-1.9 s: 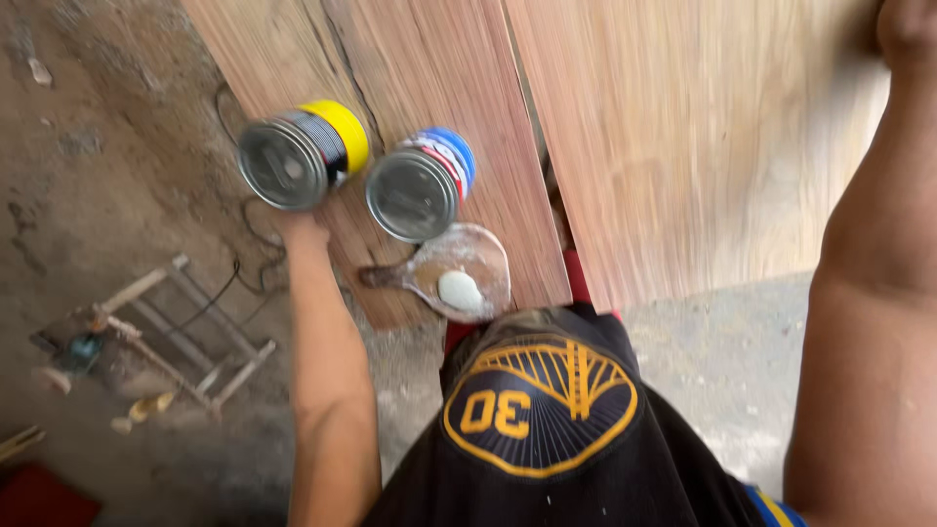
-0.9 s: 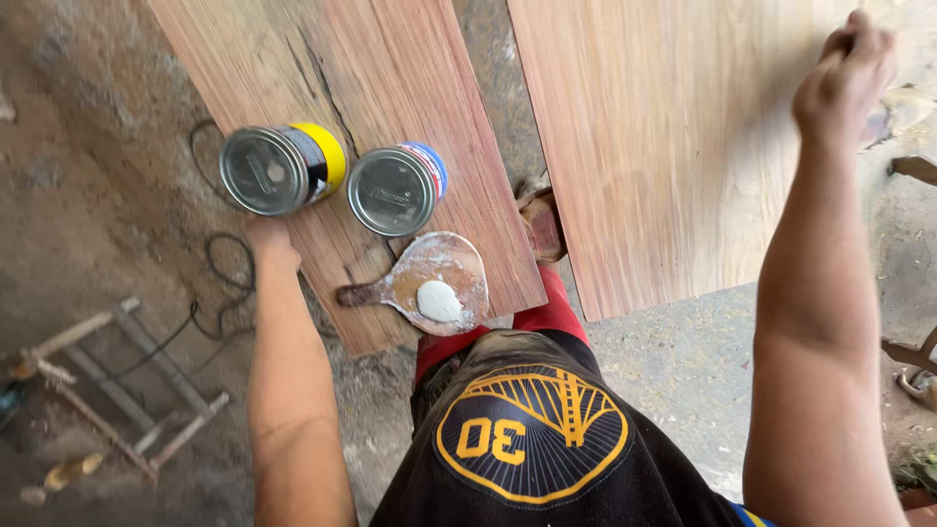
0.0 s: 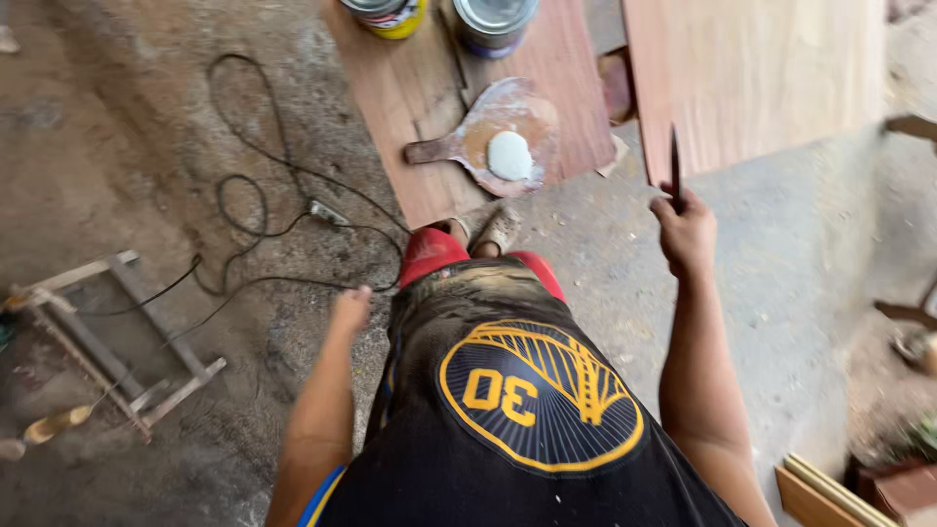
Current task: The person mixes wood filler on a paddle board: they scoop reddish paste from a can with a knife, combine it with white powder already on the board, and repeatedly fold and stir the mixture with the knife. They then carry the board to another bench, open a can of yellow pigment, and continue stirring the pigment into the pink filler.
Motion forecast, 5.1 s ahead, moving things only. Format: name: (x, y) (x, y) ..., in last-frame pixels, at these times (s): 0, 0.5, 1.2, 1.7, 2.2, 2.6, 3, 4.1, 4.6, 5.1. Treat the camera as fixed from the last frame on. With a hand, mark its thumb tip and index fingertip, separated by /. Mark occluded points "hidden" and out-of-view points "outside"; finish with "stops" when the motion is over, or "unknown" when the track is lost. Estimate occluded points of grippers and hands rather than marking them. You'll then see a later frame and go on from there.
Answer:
yellow-labelled can: (387, 15) (387, 15) (387, 15) outside outside outside outside stops
blue-labelled can of paste: (493, 23) (493, 23) (493, 23) (493, 23) (493, 23) (493, 23) (500, 31) outside hidden hidden
round metal lid of the blue can: (495, 9) (495, 9) (495, 9) (495, 9) (495, 9) (495, 9) (504, 31) outside hidden hidden
wooden mixing paddle: (505, 138) (505, 138) (505, 138) (515, 141) (510, 154) (514, 153) (520, 151) (477, 308) (417, 353) (410, 326)
knife with dark handle: (675, 170) (616, 174) (418, 171) (424, 138) (435, 155) (442, 168) (452, 182) (406, 337) (356, 382) (353, 355)
cracked wooden plank: (468, 88) (468, 88) (468, 88) (468, 88) (468, 88) (468, 88) (468, 88) (468, 88) outside outside
left hand: (373, 276)/(373, 292) (363, 243)/(344, 224) outside (405, 41)/outside outside outside (452, 48)/(533, 64) (333, 5)/(380, 29) outside unknown
right hand: (657, 203)/(662, 190) (593, 204)/(594, 193) (419, 192)/(442, 170) (420, 147)/(454, 162) (423, 153)/(447, 190) (429, 152)/(436, 173) (436, 156)/(433, 156) (392, 303)/(391, 300) (354, 354)/(358, 342) (353, 329)/(356, 320)

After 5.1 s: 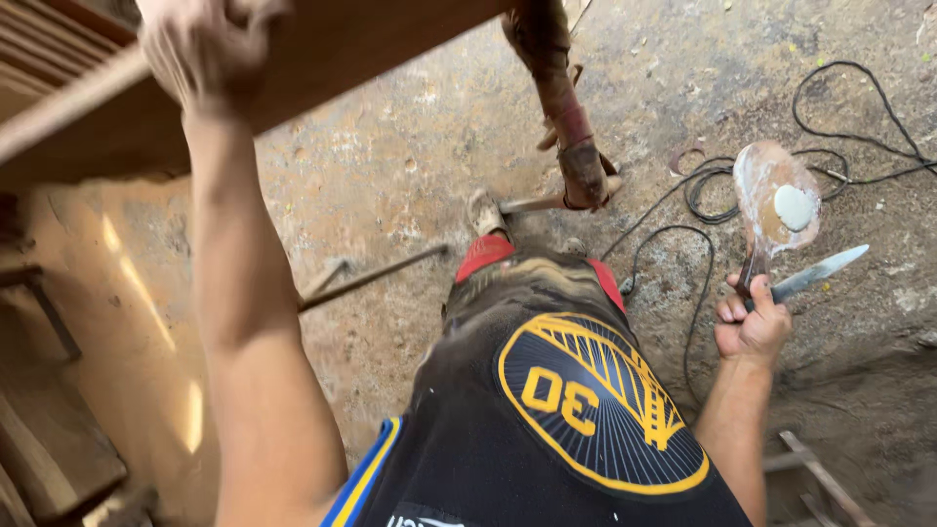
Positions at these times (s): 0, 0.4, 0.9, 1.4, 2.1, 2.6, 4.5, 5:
blue-labelled can of paste: hidden hidden hidden hidden hidden hidden (317, 70) (278, 225)
round metal lid of the blue can: hidden hidden hidden hidden hidden hidden (284, 57) (257, 228)
wooden mixing paddle: (776, 199) (807, 180) (748, 133) (709, 131) (695, 81) (478, 132) (381, 179) (381, 179)
knife with dark handle: (808, 275) (832, 264) (814, 241) (792, 240) (785, 147) (552, 147) (650, 233) (618, 185)
cracked wooden plank: (382, 154) (372, 158) (395, 175) (393, 187) stops
right hand: (768, 273)/(754, 270) (783, 268)/(772, 272) (754, 257)/(751, 263) (735, 260)/(724, 262) (742, 188)/(734, 191) (548, 188)/(543, 188) (642, 261)/(644, 256) (629, 209)/(625, 210)

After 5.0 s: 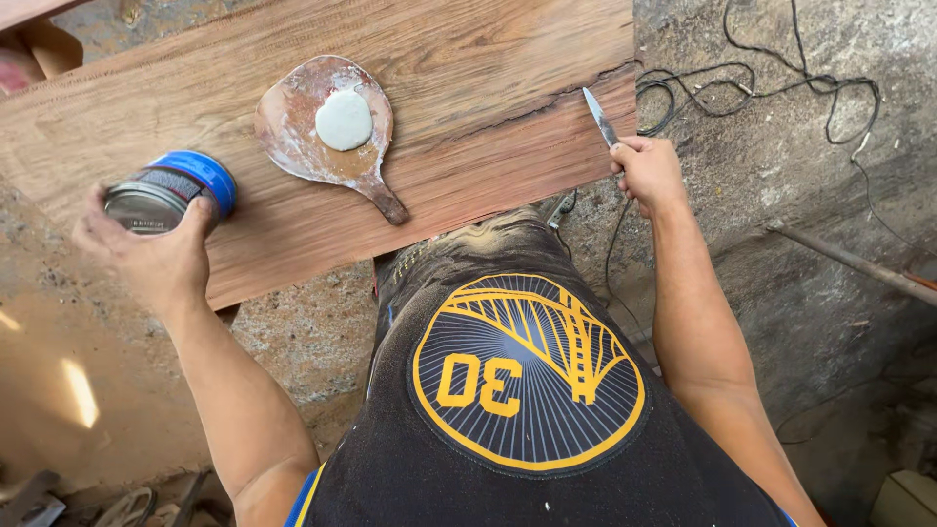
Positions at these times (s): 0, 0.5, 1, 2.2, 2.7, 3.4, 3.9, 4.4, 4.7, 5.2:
blue-labelled can of paste: (173, 196) (171, 195) (159, 205) (199, 187) (202, 188) (191, 193) (189, 185) (184, 184) (200, 175) (198, 170)
round metal lid of the blue can: (145, 211) (140, 204) (110, 284) (147, 264) stops
knife with dark handle: (602, 123) (622, 108) (368, 124) hidden (245, 165) (253, 183) (221, 185) (254, 171) (254, 167) (276, 165)
left hand: (195, 216)/(100, 185) (174, 207)/(109, 179) (47, 310)/(32, 254) (292, 210)/(154, 181) (290, 220)/(163, 184) (263, 214)/(108, 206) (260, 210)/(95, 196) (260, 211)/(87, 188) (267, 205)/(121, 174) (267, 203)/(130, 167)
right hand: (614, 152)/(606, 151) (642, 129)/(638, 113) (420, 126)/(405, 118) (261, 164)/(241, 142) (279, 168)/(274, 156) (281, 195)/(266, 171) (256, 194)/(232, 171) (281, 193)/(262, 175) (300, 186)/(267, 151) (302, 174)/(292, 160)

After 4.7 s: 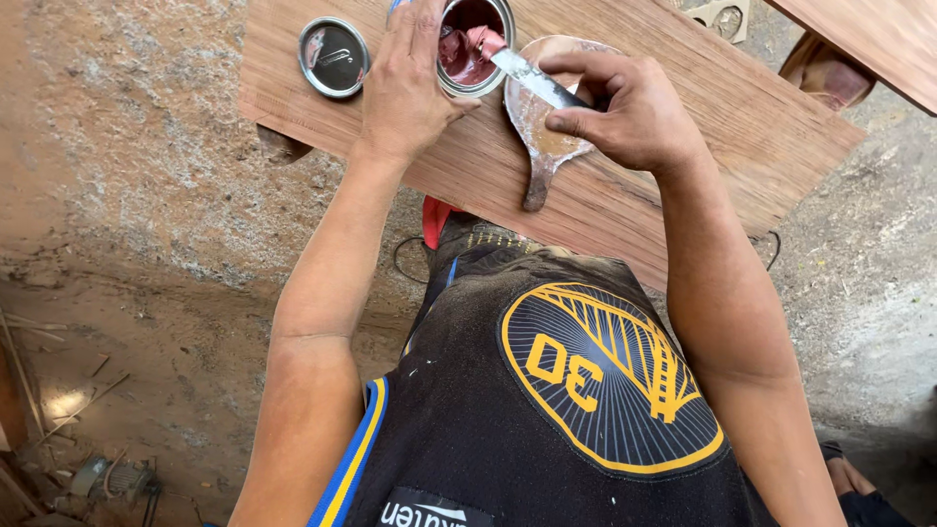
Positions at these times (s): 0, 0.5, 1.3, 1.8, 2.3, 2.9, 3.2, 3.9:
knife with dark handle: (537, 82) (536, 92) (607, 109) (631, 98) (639, 116) hidden hidden (514, 78)
left hand: (477, 105)/outside (477, 103)/outside (479, 105)/outside (475, 109)/outside (474, 111)/outside (476, 116)/(480, 4) (482, 115)/(502, 19) (475, 124)/(495, 22)
right hand: (556, 125)/(555, 82) (550, 115)/(546, 98) (630, 129)/(618, 112) (669, 136)/(642, 100) (658, 150)/(635, 119) (576, 100)/(563, 81) (561, 99)/(537, 89) (555, 100)/(555, 91)

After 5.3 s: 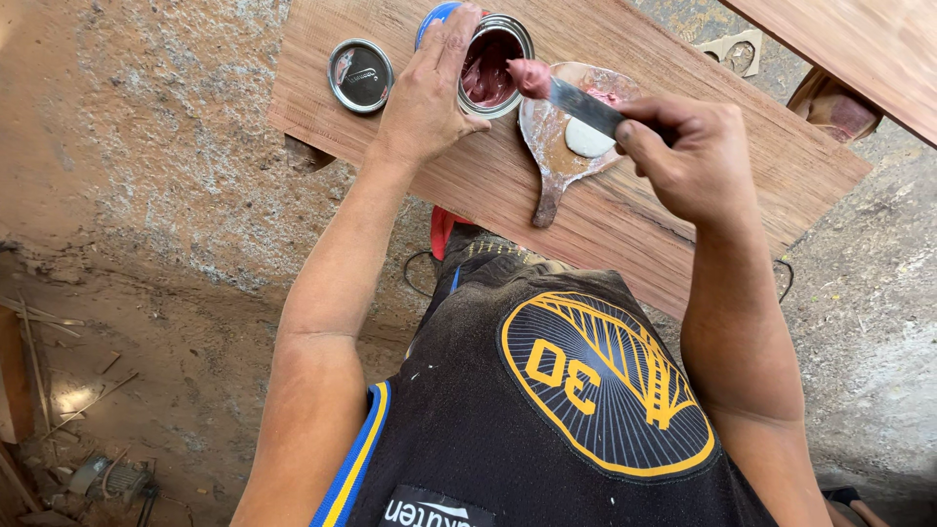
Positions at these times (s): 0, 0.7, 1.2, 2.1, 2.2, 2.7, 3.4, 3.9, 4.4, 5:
knife with dark handle: (589, 110) (630, 136) (636, 140) (526, 118) (526, 121) (531, 102) (525, 112) (513, 129) (545, 101) (599, 109)
left hand: (489, 133)/(472, 9) (483, 133)/(475, 17) (480, 132)/(467, 16) (483, 141)/(514, 60) (487, 134)/(517, 60) (485, 143)/(503, 46) (481, 141)/(511, 53) (490, 140)/(508, 46) (487, 130)/(463, 8) (489, 129)/(467, 5)
right hand: (627, 128)/(618, 115) (648, 169)/(644, 144) (644, 180)/(644, 142) (561, 129)/(560, 133) (558, 125)/(549, 130) (557, 116)/(540, 105) (564, 125)/(537, 114) (546, 134)/(530, 125) (565, 132)/(564, 106) (612, 153)/(615, 106)

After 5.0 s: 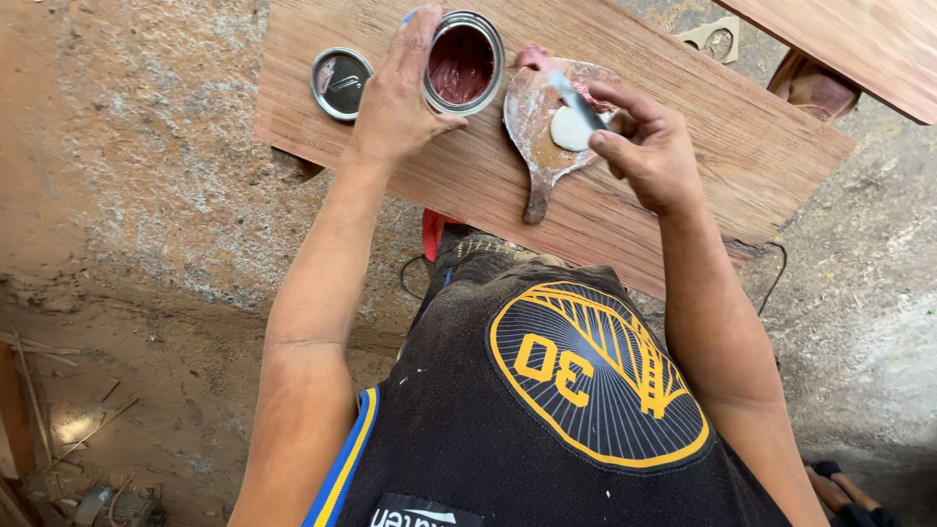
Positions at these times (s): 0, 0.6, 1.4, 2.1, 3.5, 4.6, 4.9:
blue-labelled can of paste: (458, 62) (409, 32) (412, 28) (408, 15) hidden (411, 36) (411, 36)
round metal lid of the blue can: (343, 83) (343, 83) (372, 7) (405, 10) hidden hidden hidden
wooden mixing paddle: (558, 122) (558, 122) (558, 122) (558, 122) (527, 155) (518, 147) (518, 146)
knife with dark handle: (577, 101) (618, 142) (613, 142) (598, 140) (580, 200) (539, 193) (521, 189)
left hand: (469, 128)/(436, 4) (400, 95)/outside (399, 59)/outside (434, 67)/outside (445, 174)/(452, 114) (447, 182)/(489, 110) (448, 181)/(487, 111)
right hand: (592, 144)/(593, 97) (614, 167)/(621, 143) (607, 167)/(613, 145) (601, 167)/(604, 148) (586, 211)/(579, 192) (544, 211)/(539, 190) (538, 219)/(533, 198)

